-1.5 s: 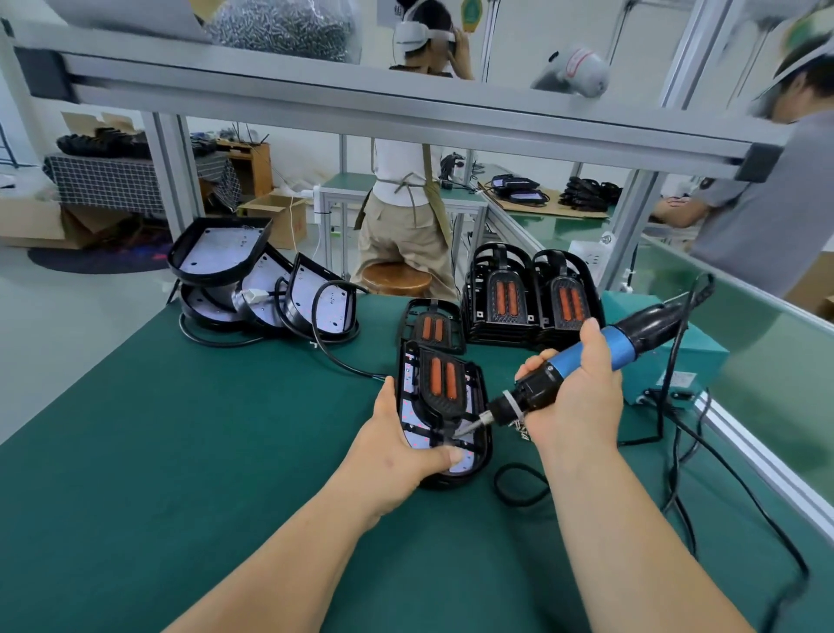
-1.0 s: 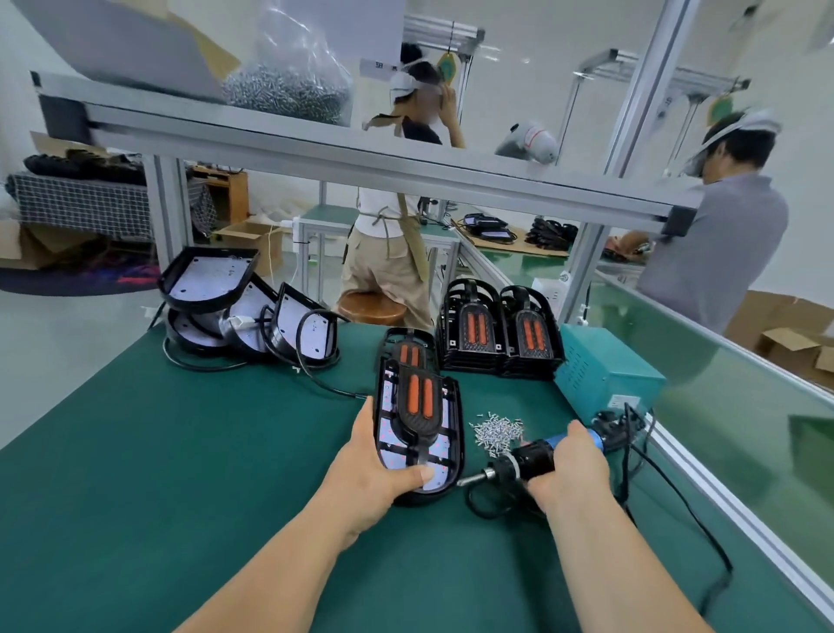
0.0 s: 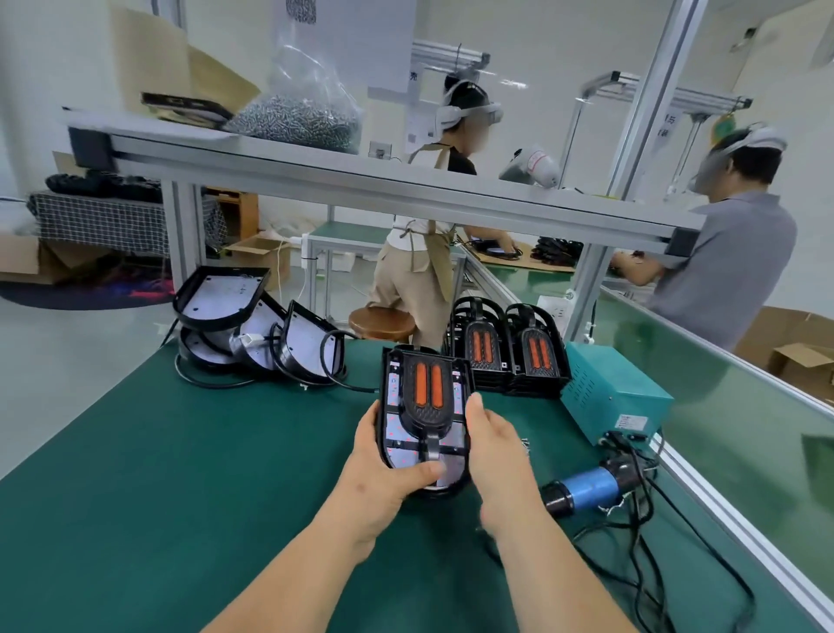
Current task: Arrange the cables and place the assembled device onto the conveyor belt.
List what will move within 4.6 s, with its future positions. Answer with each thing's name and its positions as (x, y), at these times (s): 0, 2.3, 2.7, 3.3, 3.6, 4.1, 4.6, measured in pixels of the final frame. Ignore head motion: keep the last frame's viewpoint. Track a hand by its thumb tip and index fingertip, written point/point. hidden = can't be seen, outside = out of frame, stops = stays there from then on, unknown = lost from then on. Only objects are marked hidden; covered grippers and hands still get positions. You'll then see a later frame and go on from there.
assembled black lamp with orange strips and cable: (426, 418) (356, 378) (357, 418) (316, 369) (355, 378) (478, 370) outside
left hand: (445, 476)/(409, 406) (346, 373)/(356, 355) (348, 406)/(351, 390) (300, 360)/(329, 355) (355, 364)/(341, 349) (428, 346)/(442, 336) outside

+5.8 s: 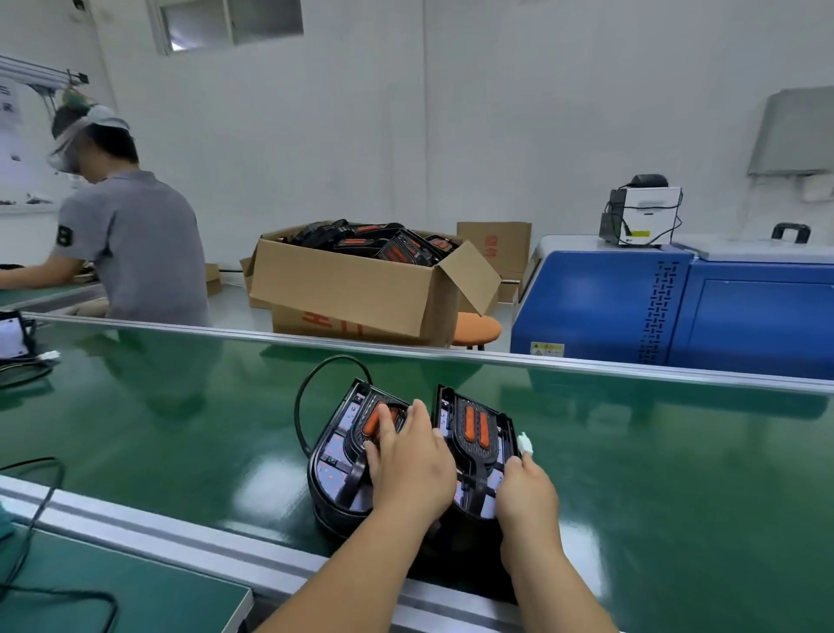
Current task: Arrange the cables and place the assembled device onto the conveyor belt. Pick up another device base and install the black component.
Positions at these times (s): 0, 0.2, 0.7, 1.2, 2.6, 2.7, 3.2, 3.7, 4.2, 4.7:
assembled black lamp with orange strips and cable: (477, 453) (479, 455) (497, 460) hidden hidden hidden hidden hidden hidden hidden
left hand: (429, 425)/(414, 394) (440, 419)/(423, 387) (370, 387)/(357, 357) outside unknown
right hand: (512, 466)/(493, 459) (520, 451)/(507, 456) (425, 355)/(433, 338) outside unknown

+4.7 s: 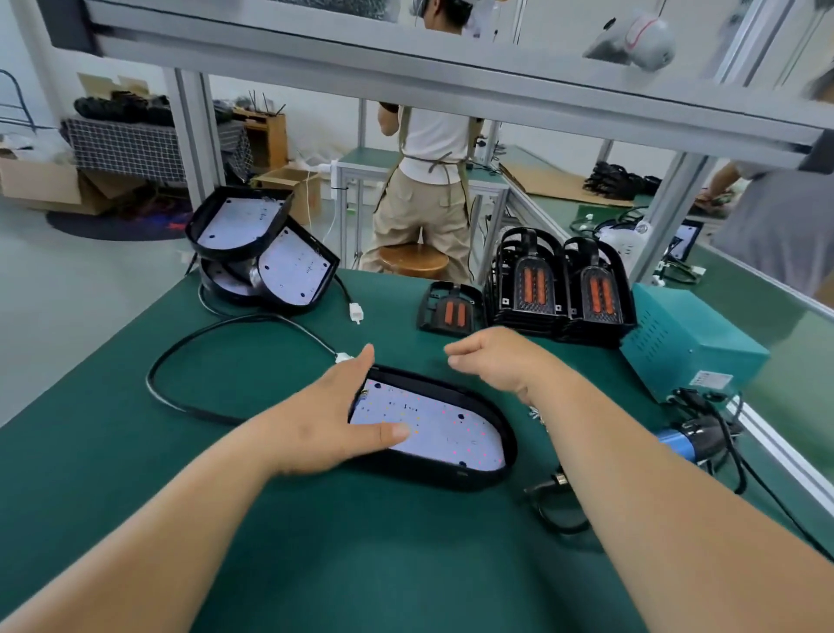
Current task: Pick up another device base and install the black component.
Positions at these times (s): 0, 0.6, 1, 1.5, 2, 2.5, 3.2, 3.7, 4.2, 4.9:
black lamp base with white LED board and cable: (427, 427) (422, 437) (425, 440) (427, 433) (422, 454) (418, 448) (424, 429) (420, 374) (420, 379) (429, 386)
black cover frame with orange strips: (452, 311) (434, 313) (418, 341) (428, 345) (416, 389) (411, 415) (415, 418) (417, 359) (420, 359) (429, 364)
left hand: (406, 428)/(371, 340) (410, 430)/(363, 314) (342, 368)/(358, 317) (346, 368)/(361, 351) (350, 366)/(379, 368) (345, 362)/(372, 363) (384, 370)/(377, 354) (353, 322)/(316, 332) (371, 333)/(390, 364) (438, 399)/(437, 376)
right hand: (447, 361)/(441, 350) (433, 339)/(435, 341) (443, 329)/(434, 317) (414, 364)/(413, 322) (398, 419)/(394, 357) (382, 441)/(402, 402) (447, 326)/(455, 359) (466, 325)/(445, 371) (472, 331)/(443, 374) (435, 357)/(435, 364)

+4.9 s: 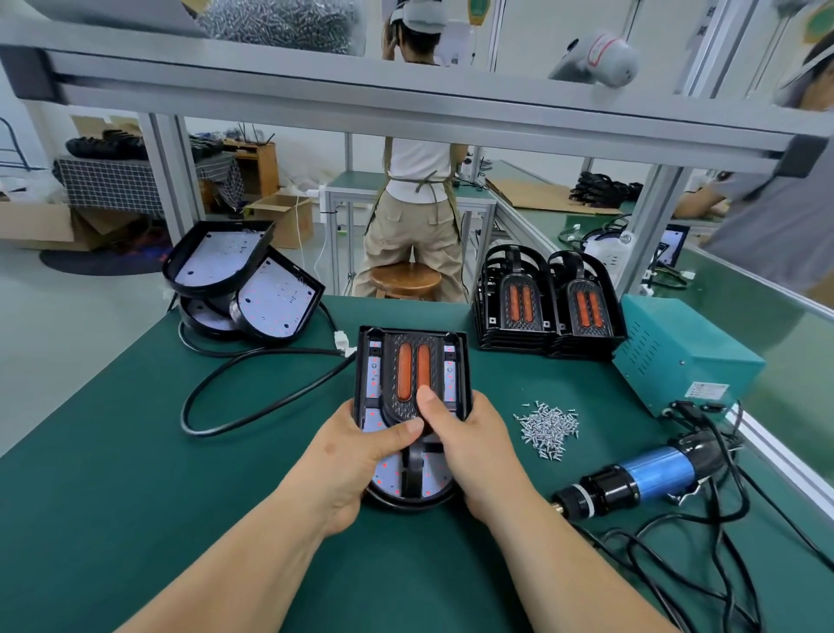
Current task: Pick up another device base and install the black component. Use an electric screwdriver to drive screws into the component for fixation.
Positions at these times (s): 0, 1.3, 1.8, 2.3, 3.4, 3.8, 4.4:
blue and black electric screwdriver: (655, 472) (652, 470) (665, 442) (678, 416) (707, 403) (686, 394) (673, 397)
black lamp base with white LED board and cable: (412, 418) (412, 440) (415, 452) (431, 469) stops
black cover frame with orange strips: (412, 394) (414, 418) (417, 429) (448, 452) stops
left hand: (422, 431)/(422, 405) (427, 407)/(377, 380) (417, 437)/(365, 394) (511, 396)/(517, 385) (513, 361)/(518, 380) (568, 339)/(550, 360) (634, 344)/(635, 337)
right hand: (418, 386)/(421, 392) (639, 443)/(694, 408) unknown

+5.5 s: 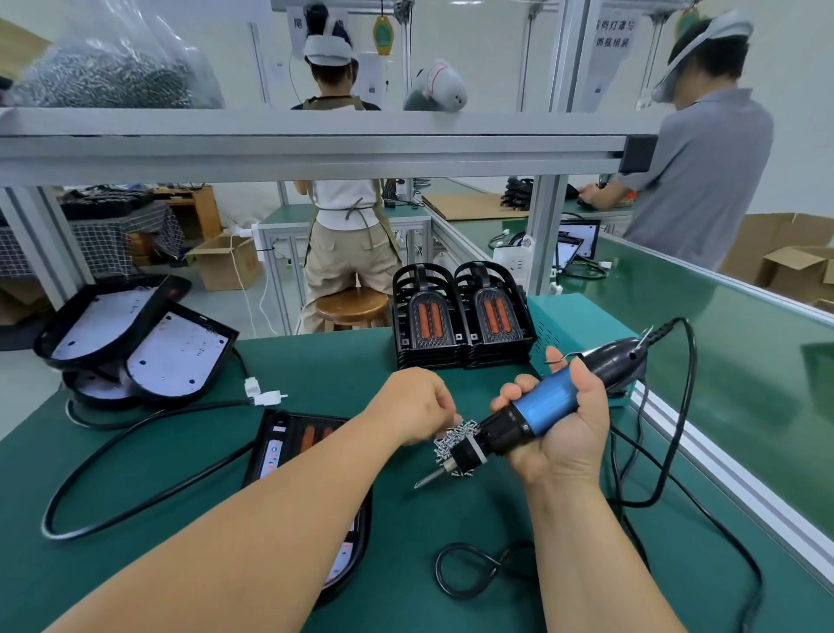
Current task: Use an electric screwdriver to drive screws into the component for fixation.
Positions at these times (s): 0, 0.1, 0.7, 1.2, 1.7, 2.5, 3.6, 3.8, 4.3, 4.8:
blue and black electric screwdriver: (547, 402) (550, 402) (565, 408) (562, 410) (566, 411) (568, 411) (568, 407) (568, 405) (575, 408) (584, 415)
small silver screw: hidden hidden hidden hidden (395, 411) (419, 429) (420, 429) (421, 430) (430, 423) (432, 416)
left hand: (457, 414)/(453, 420) (460, 416)/(452, 427) (387, 386)/(386, 382) (360, 367)/(365, 358) (389, 411)/(400, 404) (412, 426)/(416, 410) (413, 426)/(413, 416) (416, 428)/(414, 420) (428, 420)/(424, 418) (328, 400)/(277, 370)
right hand: (564, 359)/(545, 351) (568, 359)/(548, 353) (588, 368)/(567, 381) (581, 369)/(563, 376) (588, 372)/(567, 379) (590, 372)/(569, 381) (592, 365)/(572, 375) (594, 365)/(572, 376) (602, 368)/(580, 379) (613, 377)/(590, 388)

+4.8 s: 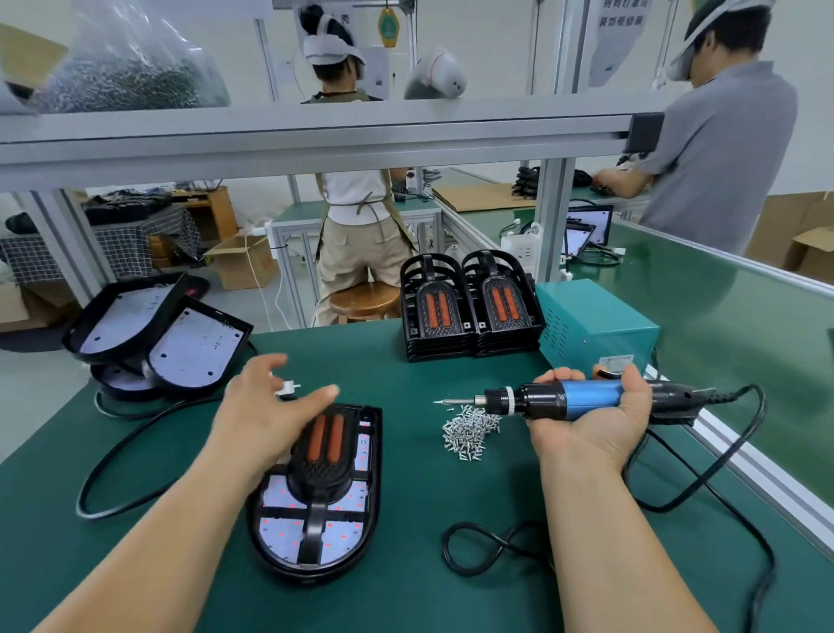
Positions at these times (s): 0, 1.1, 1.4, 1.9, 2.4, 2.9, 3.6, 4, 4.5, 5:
blue and black electric screwdriver: (590, 398) (499, 339) (461, 345) (444, 344) (419, 350) (416, 354) (427, 354) (465, 361) (572, 397) (586, 400)
black lamp base with white LED board and cable: (318, 489) (297, 477) (302, 478) (313, 478) (319, 478) (326, 481) (335, 482) (341, 480) (335, 484) (324, 471)
black cover frame with orange strips: (322, 463) (339, 456) (339, 458) (341, 458) (343, 457) (345, 457) (345, 456) (347, 454) (337, 460) (330, 455)
small silver screw: (439, 402) (393, 407) (383, 423) (380, 422) (370, 424) (371, 423) (372, 424) (372, 425) hidden hidden
left hand: (337, 387)/(288, 360) (335, 460)/(324, 448) (336, 459)/(325, 447) (335, 461)/(326, 449) (336, 460)/(323, 447) (338, 460)/(322, 448) (338, 460)/(324, 448) (337, 460)/(326, 452) (309, 435)/(280, 401) (439, 446)/(453, 444)
right hand: (619, 360)/(596, 371) (496, 292)/(506, 302) (455, 300)/(470, 308) (435, 297)/(450, 306) (410, 309)/(419, 317) (404, 315)/(416, 317) (423, 313)/(427, 328) (465, 317)/(478, 320) (592, 350)/(581, 372) (609, 358)/(592, 376)

